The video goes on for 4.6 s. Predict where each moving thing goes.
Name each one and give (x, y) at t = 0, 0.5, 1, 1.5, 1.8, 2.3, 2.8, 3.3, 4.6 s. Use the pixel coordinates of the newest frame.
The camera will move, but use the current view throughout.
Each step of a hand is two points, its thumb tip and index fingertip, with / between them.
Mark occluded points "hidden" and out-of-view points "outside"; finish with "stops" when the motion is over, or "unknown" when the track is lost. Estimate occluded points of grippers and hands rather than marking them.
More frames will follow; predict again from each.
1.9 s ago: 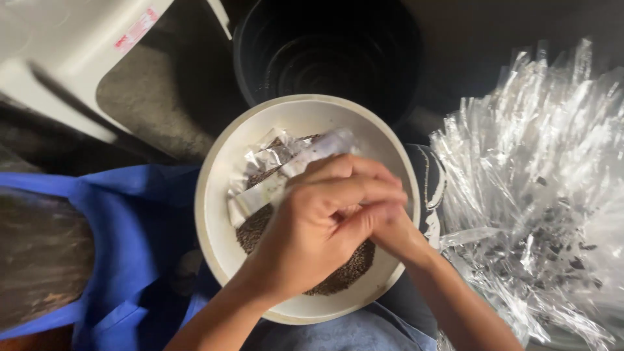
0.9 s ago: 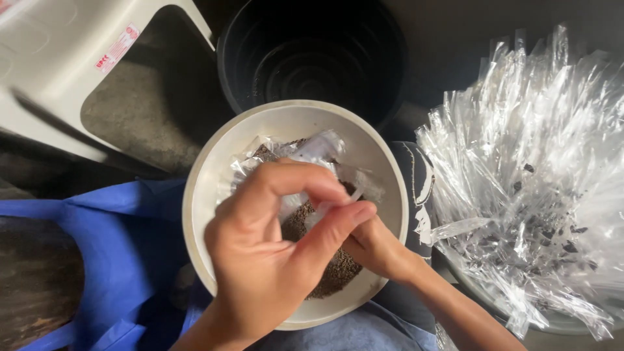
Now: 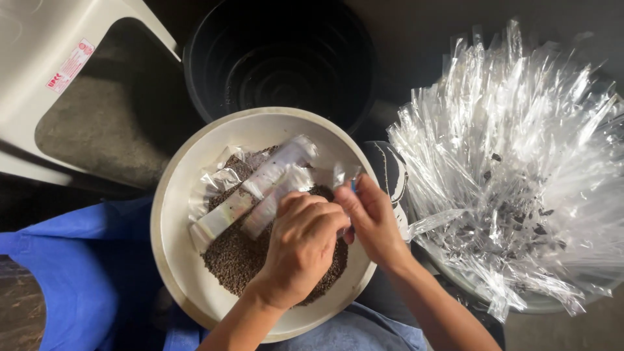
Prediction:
small blue spoon: (353, 187) (369, 228) (405, 249) hidden hidden hidden (506, 181) hidden (433, 161)
clear plastic sleeve: (338, 185) (329, 239) (333, 195) (441, 171) hidden hidden hidden hidden hidden
clear plastic sleeve: hidden hidden hidden hidden hidden hidden hidden (266, 244) (365, 185)
left hand: (340, 213)/(344, 223) (327, 219)/(325, 215) (277, 159)/(270, 155) (298, 191)/(297, 172) (280, 180)/(276, 170) (341, 172)/(348, 167) (317, 148)/(331, 139) (280, 264)/(239, 253) (319, 220)/(325, 236)
right hand: (339, 193)/(337, 197) (346, 238)/(346, 253) (395, 248)/(391, 247) (430, 186)/(448, 151) (482, 155)/(516, 147) (481, 154)/(504, 159) (507, 160)/(486, 165) (301, 222)/(305, 228) (413, 157)/(411, 173)

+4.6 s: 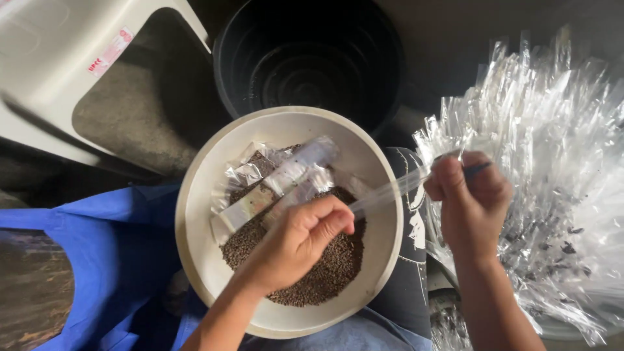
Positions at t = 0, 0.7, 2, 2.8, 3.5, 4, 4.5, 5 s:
small blue spoon: (470, 171) (371, 205) (469, 229) (363, 208) (365, 238) (367, 264) (382, 202) (388, 217)
clear plastic sleeve: (395, 189) (348, 209) hidden hidden hidden hidden hidden hidden
clear plastic sleeve: hidden hidden (289, 201) (328, 250) (370, 221) (341, 246) (354, 200) (365, 197)
left hand: (346, 220)/(349, 237) (344, 198)/(340, 190) (371, 177)/(366, 174) (333, 263)/(317, 257) (398, 255)/(372, 180) (331, 208)/(339, 190) (342, 205)/(341, 207) (346, 232)/(346, 223)
right hand: (449, 164)/(443, 181) (352, 209)/(350, 209) (485, 209)/(456, 215) (363, 190)/(356, 209) (362, 229)/(355, 221) (355, 268)/(348, 263) (359, 196)/(360, 202) (365, 211)/(373, 206)

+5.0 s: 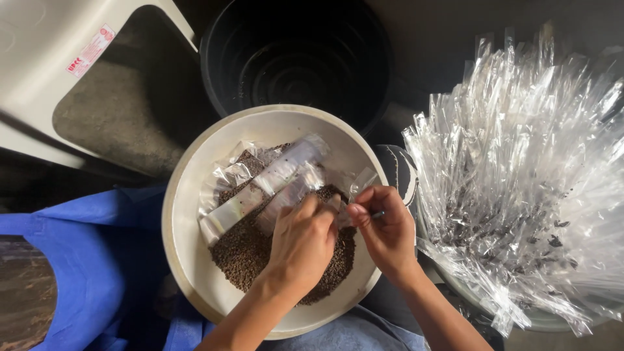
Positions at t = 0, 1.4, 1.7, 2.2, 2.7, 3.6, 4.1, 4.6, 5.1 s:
small blue spoon: (375, 214) hidden hidden (277, 216) (357, 206) (447, 175) (363, 193) (375, 233) hidden
clear plastic sleeve: (353, 195) (444, 183) hidden hidden hidden hidden hidden hidden hidden
clear plastic sleeve: hidden hidden (290, 174) (265, 210) (316, 256) (381, 188) (354, 187) (337, 249) (353, 166)
left hand: (335, 230)/(334, 221) (361, 163)/(367, 154) (356, 178)/(349, 172) (313, 219)/(300, 216) (330, 263)/(309, 254) (340, 215)/(343, 223) (337, 209)/(354, 214) (337, 227)/(338, 223) (328, 117)/(335, 126)
right hand: (352, 209)/(360, 204) (460, 231)/(455, 229) (483, 221)/(462, 218) (301, 211)/(300, 213) (357, 186)/(351, 204) (424, 169)/(420, 184) (350, 195)/(353, 205) (352, 240)/(347, 255) (390, 239)/(388, 243)

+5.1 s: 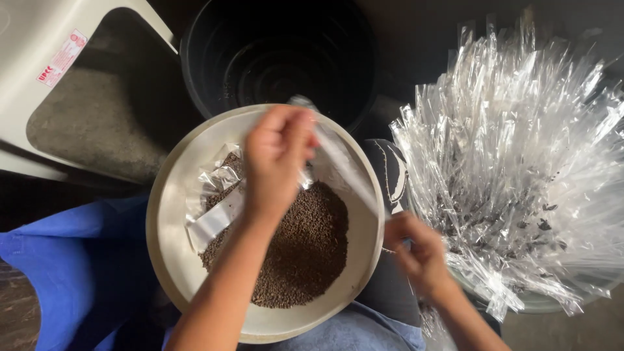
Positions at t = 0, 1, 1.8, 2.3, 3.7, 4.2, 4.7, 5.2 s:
small blue spoon: hidden hidden hidden (405, 201) hidden (431, 209) (402, 212) (351, 217)
clear plastic sleeve: hidden (230, 260) (308, 205) (329, 187) (332, 184) hidden hidden hidden
clear plastic sleeve: hidden hidden hidden hidden hidden (294, 158) (252, 289) (322, 249)
left hand: (311, 116)/(319, 125) (249, 272)/(193, 257) (316, 212)/(292, 207) (288, 187)/(293, 186) (278, 143)/(287, 148) (282, 158)/(286, 142) (305, 299)/(256, 297) (349, 261)/(323, 227)
right hand: (382, 235)/(381, 239) (290, 205)/(288, 217) (343, 217)/(327, 208) (373, 202)/(372, 208) (391, 227)/(378, 220) (439, 190)/(420, 204) (302, 230)/(304, 234) (356, 211)/(338, 219)

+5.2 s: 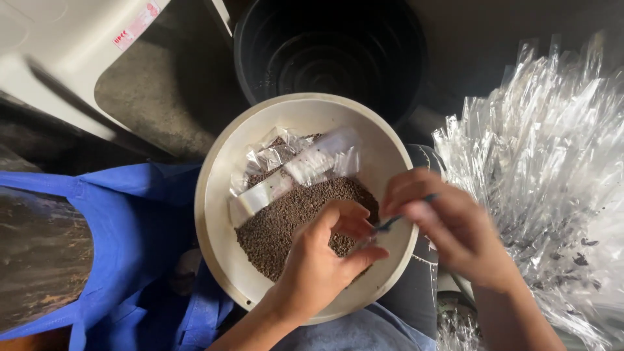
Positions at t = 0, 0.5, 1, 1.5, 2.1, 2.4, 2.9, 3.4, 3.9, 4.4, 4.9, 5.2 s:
small blue spoon: (402, 214) (401, 234) hidden hidden (419, 261) (411, 247) (397, 222) (381, 195) (432, 202) (415, 213) (401, 222) hidden
clear plastic sleeve: (363, 242) (379, 224) (358, 238) (368, 219) (349, 173) hidden hidden hidden hidden hidden hidden hidden
clear plastic sleeve: hidden hidden hidden hidden hidden (345, 156) (344, 192) (341, 258) (384, 214) (375, 209) (368, 231) (361, 235)
left hand: (388, 258)/(367, 220) (415, 273)/(391, 184) (333, 209)/(349, 188) (370, 235)/(368, 222) (312, 114)/(314, 122) (351, 197)/(366, 184) (390, 222)/(391, 220) (360, 266)/(336, 259) (390, 242)/(384, 232) (349, 222)/(369, 220) (360, 240)/(354, 240) (367, 211)/(360, 223)
right hand: (410, 208)/(386, 214) (380, 240)/(366, 235) (365, 247)/(357, 242) (371, 207)/(370, 210) (400, 248)/(394, 256) (509, 220)/(512, 212) (359, 195)/(353, 188) (377, 187)/(369, 209) (402, 197)/(398, 202) (390, 197)/(375, 188) (381, 228)/(377, 234) (369, 233)/(361, 230)

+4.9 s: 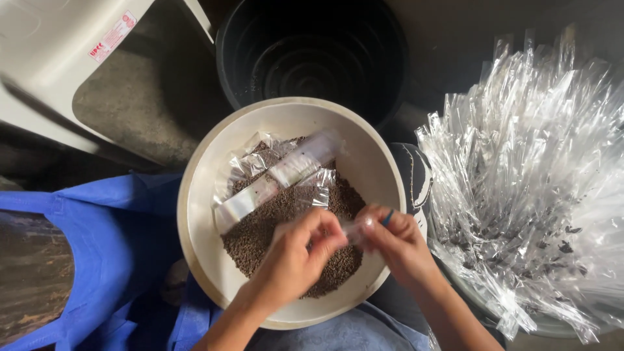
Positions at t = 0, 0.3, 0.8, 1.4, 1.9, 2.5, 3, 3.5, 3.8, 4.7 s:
small blue spoon: (385, 220) hidden hidden hidden (372, 167) hidden hidden (361, 195) (381, 215) hidden
clear plastic sleeve: hidden hidden (316, 215) (332, 193) (340, 236) (354, 186) (333, 187) (336, 202) (345, 216) hidden
flat stack of empty plastic sleeves: (275, 179) (275, 179) (275, 179) (275, 179) (275, 179) (275, 179) (275, 179) (275, 179) (275, 179) (272, 197)
left hand: (345, 240)/(338, 240) (349, 211)/(343, 224) (320, 185)/(329, 184) (360, 234)/(341, 230) (344, 243)/(331, 236) (360, 187)/(341, 178) (297, 159)/(300, 160) (331, 183)/(329, 181) (336, 222)/(335, 220) (323, 184)/(323, 178)
right hand: (366, 227)/(362, 233) (354, 233)/(347, 230) (484, 214)/(493, 200) (360, 173)/(339, 164) (372, 151)/(365, 167) (342, 218)/(335, 203) (379, 225)/(373, 235) (343, 200)/(340, 203) (357, 228)/(353, 239) (484, 210)/(504, 196)

